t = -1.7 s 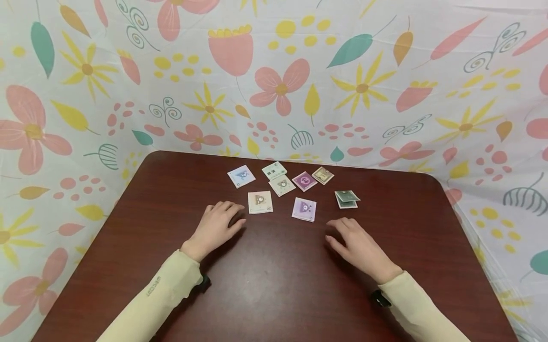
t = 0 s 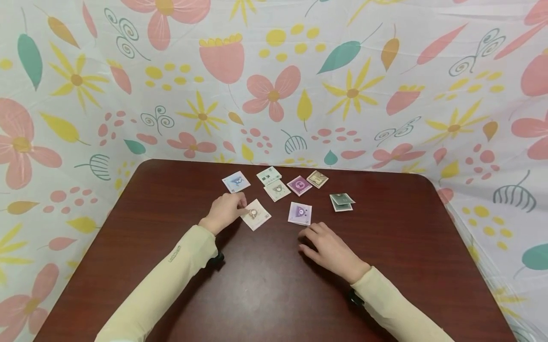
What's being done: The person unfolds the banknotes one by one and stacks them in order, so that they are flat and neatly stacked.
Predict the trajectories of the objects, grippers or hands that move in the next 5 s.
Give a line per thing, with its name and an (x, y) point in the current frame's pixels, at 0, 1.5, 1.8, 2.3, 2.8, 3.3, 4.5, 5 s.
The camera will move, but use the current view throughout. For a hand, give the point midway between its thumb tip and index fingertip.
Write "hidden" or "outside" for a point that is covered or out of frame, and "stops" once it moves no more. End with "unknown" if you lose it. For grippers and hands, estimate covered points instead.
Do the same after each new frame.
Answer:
beige 20 banknote: (255, 214) (283, 232) (285, 234) (282, 237) (285, 238) (289, 235) (288, 235) (285, 244)
left hand: (255, 209) (280, 237) (280, 232) (290, 218) (288, 222) (283, 225) (271, 225) (273, 239)
right hand: (309, 243) (305, 223) (306, 225) (302, 227) (302, 227) (310, 222) (324, 228) (319, 241)

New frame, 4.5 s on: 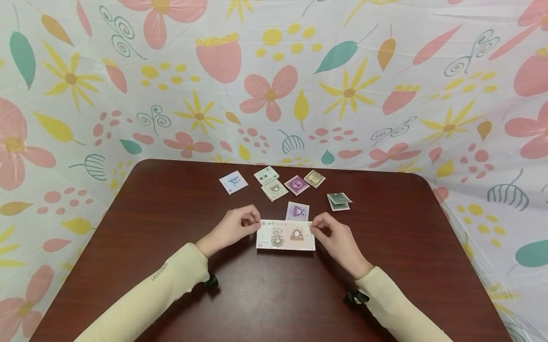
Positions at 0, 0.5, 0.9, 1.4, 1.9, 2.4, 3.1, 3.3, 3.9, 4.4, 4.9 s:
beige 20 banknote: (286, 235) (283, 243) stops
blue 10 banknote: (233, 182) (233, 182) (233, 182) (233, 182) (233, 182) (237, 184) (236, 185) (235, 185) (231, 191) (231, 197) (234, 202)
left hand: (269, 225) (271, 238) (270, 238) (266, 235) (253, 197) (250, 181) (248, 183) (248, 182) (244, 187) (238, 191) (236, 197)
right hand: (321, 228) (316, 240) stops

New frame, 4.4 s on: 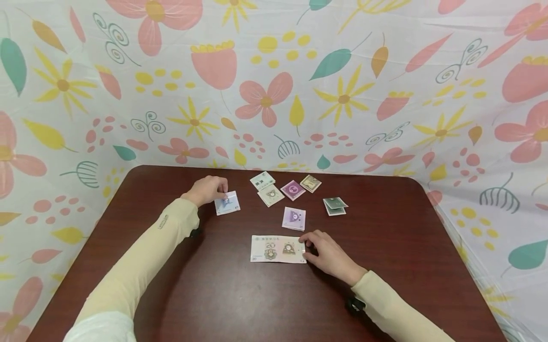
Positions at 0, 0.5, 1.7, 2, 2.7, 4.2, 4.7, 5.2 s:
blue 10 banknote: (227, 202) (230, 207) (259, 226) (270, 234) (280, 237) (285, 243) (288, 243) (281, 240)
left hand: (234, 196) (232, 202) (257, 223) (266, 233) (276, 237) (284, 225) (277, 228) (269, 229)
right hand: (312, 248) (312, 248) (309, 242) (306, 233) (303, 229) (306, 234) (312, 232) (314, 231)

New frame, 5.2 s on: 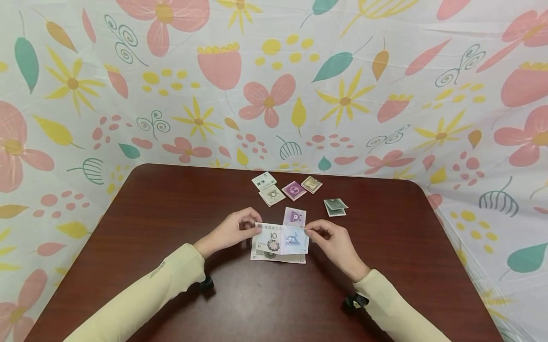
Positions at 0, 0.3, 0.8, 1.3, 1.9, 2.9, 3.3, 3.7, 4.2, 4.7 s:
left hand: (270, 228) (265, 224) (266, 222) (267, 227) (268, 239) (267, 241) (266, 242) stops
right hand: (314, 230) (315, 229) (314, 230) (314, 232) (311, 243) stops

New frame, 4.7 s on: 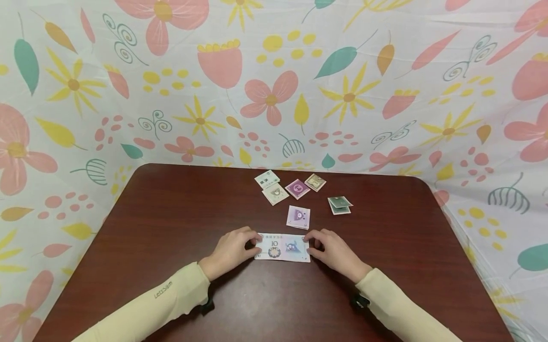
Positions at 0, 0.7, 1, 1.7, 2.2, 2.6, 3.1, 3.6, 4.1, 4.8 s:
light purple 5 banknote: (298, 218) (298, 218) (298, 218) (298, 218) (298, 217) (299, 215) (300, 216) (304, 218) (298, 232) (291, 248)
left hand: (270, 246) (270, 247) (270, 247) (271, 247) (271, 247) (271, 247) (271, 247) (271, 247) (273, 238) (286, 238)
right hand: (316, 247) (315, 247) (316, 246) (319, 217) (315, 214) (319, 215) (322, 211) (327, 212) (318, 222) (305, 234)

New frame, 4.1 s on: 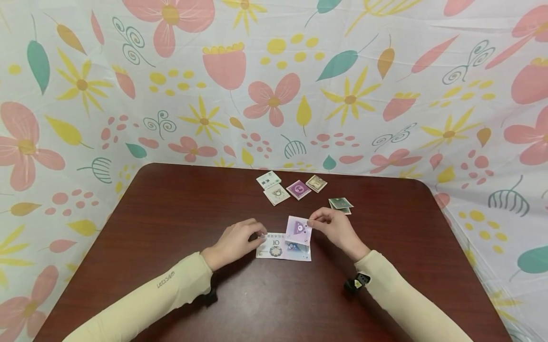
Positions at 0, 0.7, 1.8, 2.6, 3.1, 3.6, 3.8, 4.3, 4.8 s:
light purple 5 banknote: (299, 230) (291, 246) (286, 230) stops
left hand: (274, 237) (287, 237) (281, 234) (280, 233) (281, 232) (282, 233) (280, 228) (281, 221) (274, 224)
right hand: (318, 223) (305, 234) (305, 220) (304, 224) (304, 227) (307, 226) (308, 227) (310, 228) (317, 226)

